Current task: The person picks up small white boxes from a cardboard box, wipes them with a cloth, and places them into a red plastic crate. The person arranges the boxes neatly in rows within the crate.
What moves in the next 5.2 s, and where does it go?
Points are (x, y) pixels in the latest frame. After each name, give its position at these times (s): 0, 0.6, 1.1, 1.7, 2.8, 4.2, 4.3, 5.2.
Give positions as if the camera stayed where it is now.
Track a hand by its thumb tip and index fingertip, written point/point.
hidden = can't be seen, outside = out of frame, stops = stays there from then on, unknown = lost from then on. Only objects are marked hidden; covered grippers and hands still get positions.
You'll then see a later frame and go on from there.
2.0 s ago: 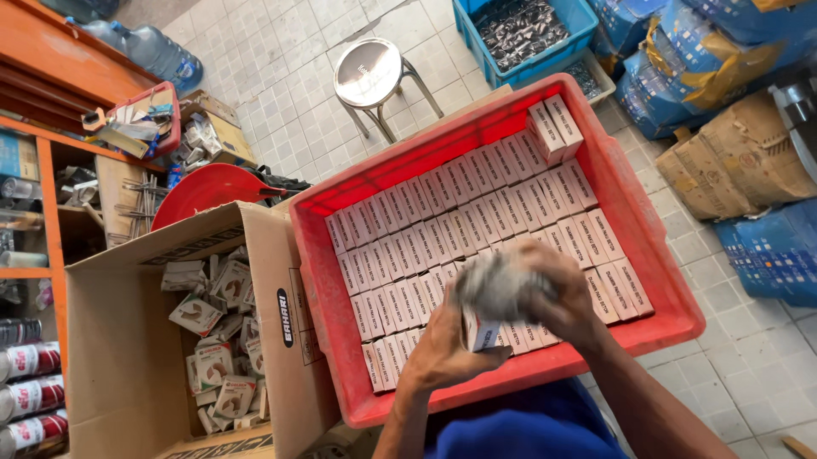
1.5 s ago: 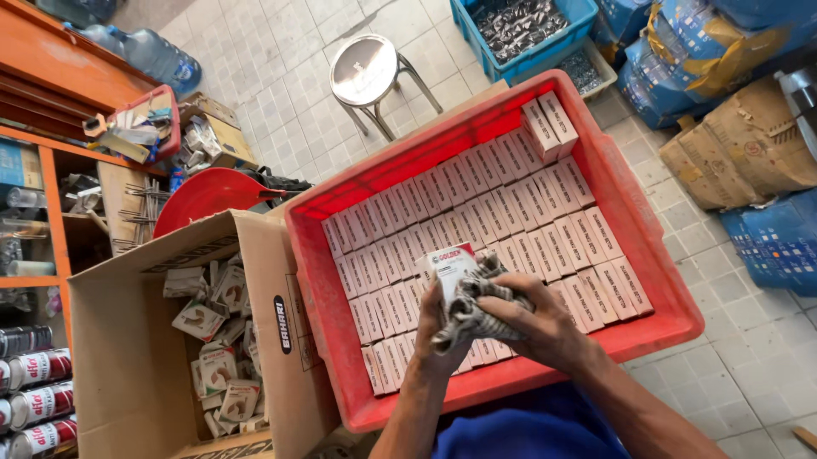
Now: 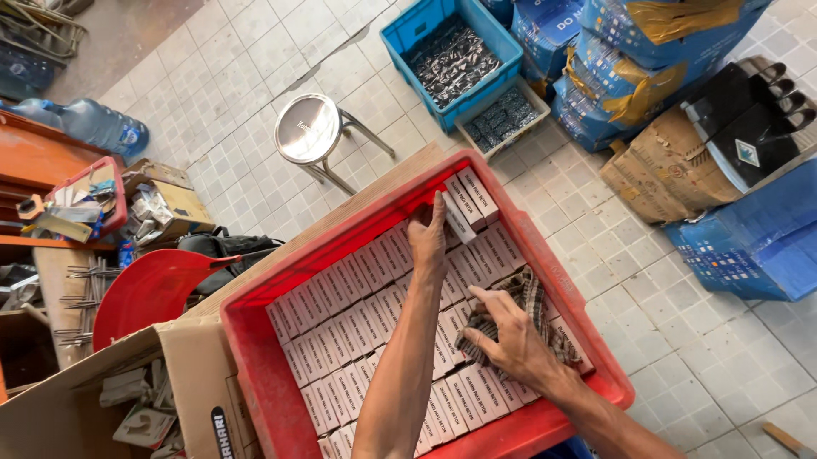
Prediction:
checkered cloth: (517, 319) (513, 321) (512, 322) (506, 338) stops
small white box: (456, 219) (450, 214) (435, 221) (442, 221) (439, 217) (471, 201) (470, 201) (466, 207)
left hand: (443, 204)/(437, 236) (440, 210)/(448, 216) (430, 223)/(445, 227) (434, 248)/(459, 221) (440, 228)/(424, 225) (468, 213)/(469, 199) (466, 212)/(468, 199) (446, 216)/(456, 214)
right hand: (467, 337)/(473, 293) (474, 357)/(478, 322) (485, 368)/(483, 314) (458, 235)/(476, 209) (464, 224)/(477, 208) (466, 224)/(494, 196) (465, 226)/(499, 190) (471, 215)/(503, 207)

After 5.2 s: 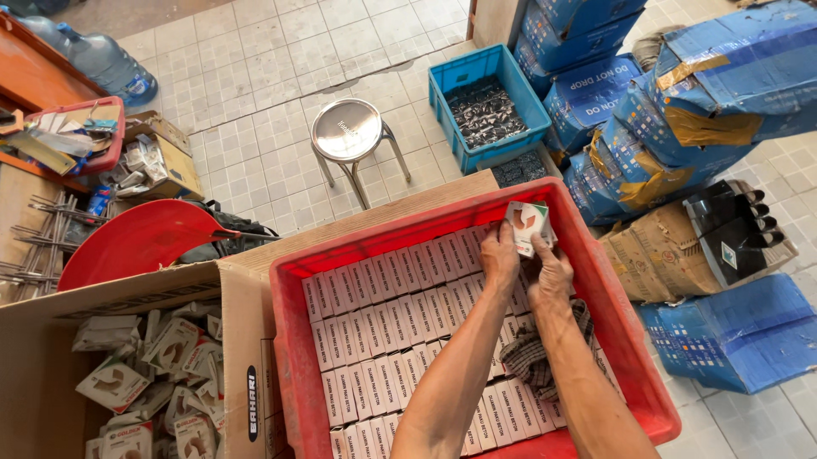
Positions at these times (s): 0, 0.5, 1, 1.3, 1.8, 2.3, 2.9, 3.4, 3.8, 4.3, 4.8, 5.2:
checkered cloth: (539, 352) (539, 352) (539, 352) (539, 352) (556, 340) (517, 374) (362, 418) outside outside outside (509, 365) (489, 389)
small white box: hidden hidden hidden hidden hidden (97, 419) (98, 392) (246, 438) (361, 426) (443, 439) (467, 430) (459, 440)
left hand: (508, 230)/(510, 232) (510, 229)/(511, 245) (530, 227)/(518, 228) (525, 223)/(513, 225) (354, 202)/(357, 213) (148, 382)/(114, 401) (102, 394)/(97, 382) (185, 423)/(256, 393) (302, 413)/(377, 382) (439, 442)/(458, 386) (455, 425)/(481, 435) (443, 409)/(474, 418)
right hand: (532, 234)/(553, 237) (518, 264)/(568, 250) (534, 274)/(549, 263) (534, 284)/(548, 272) (536, 373)/(537, 330) (520, 386)/(524, 356) (382, 441)/(375, 403) outside outside outside/(472, 429) (488, 385)/(482, 355) (477, 394)/(468, 372)

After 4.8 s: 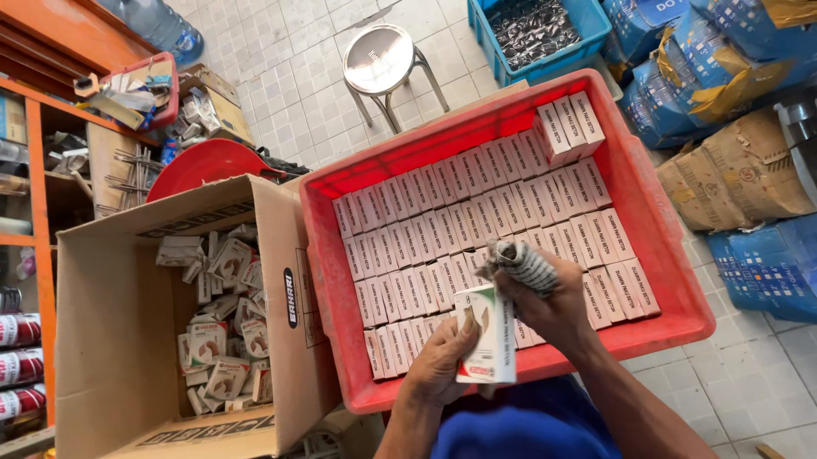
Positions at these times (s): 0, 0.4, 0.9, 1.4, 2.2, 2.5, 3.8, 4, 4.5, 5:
checkered cloth: (521, 266) (502, 292) (494, 312) (499, 330) (561, 264) stops
small white box: (485, 334) (480, 345) (464, 362) (441, 293) (508, 265) (532, 263) (534, 147) (535, 144) (538, 145) (528, 150)
left hand: (473, 329)/(500, 339) (462, 315)/(497, 328) (467, 323)/(491, 339) (412, 274)/(460, 275) (493, 266)/(504, 245) (545, 312)/(505, 238) (564, 174)/(519, 148) (568, 172)/(532, 122) (564, 183)/(539, 122) (553, 188)/(511, 130)
right hand: (502, 288)/(499, 262) (494, 299)/(486, 281) (492, 321)/(492, 311) (481, 358)/(495, 311) (498, 308)/(502, 232) (544, 317)/(524, 223) (565, 277)/(571, 245) (566, 278)/(572, 246) (558, 292)/(560, 259) (561, 279)/(564, 252)

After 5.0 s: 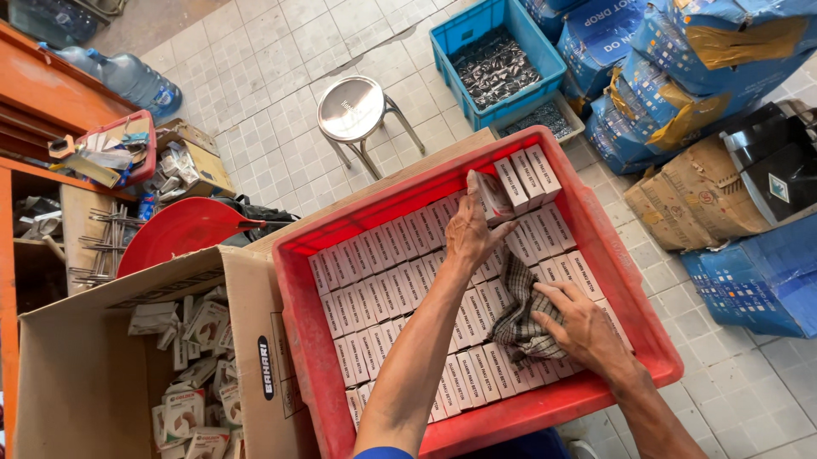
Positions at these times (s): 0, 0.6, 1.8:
small white box: (490, 196) (502, 183) (481, 199)
left hand: (518, 231)/(472, 178) (515, 208)/(512, 184) (504, 236)/(468, 194)
right hand: (533, 320)/(534, 292) (536, 318)/(534, 292) (523, 336)/(524, 291)

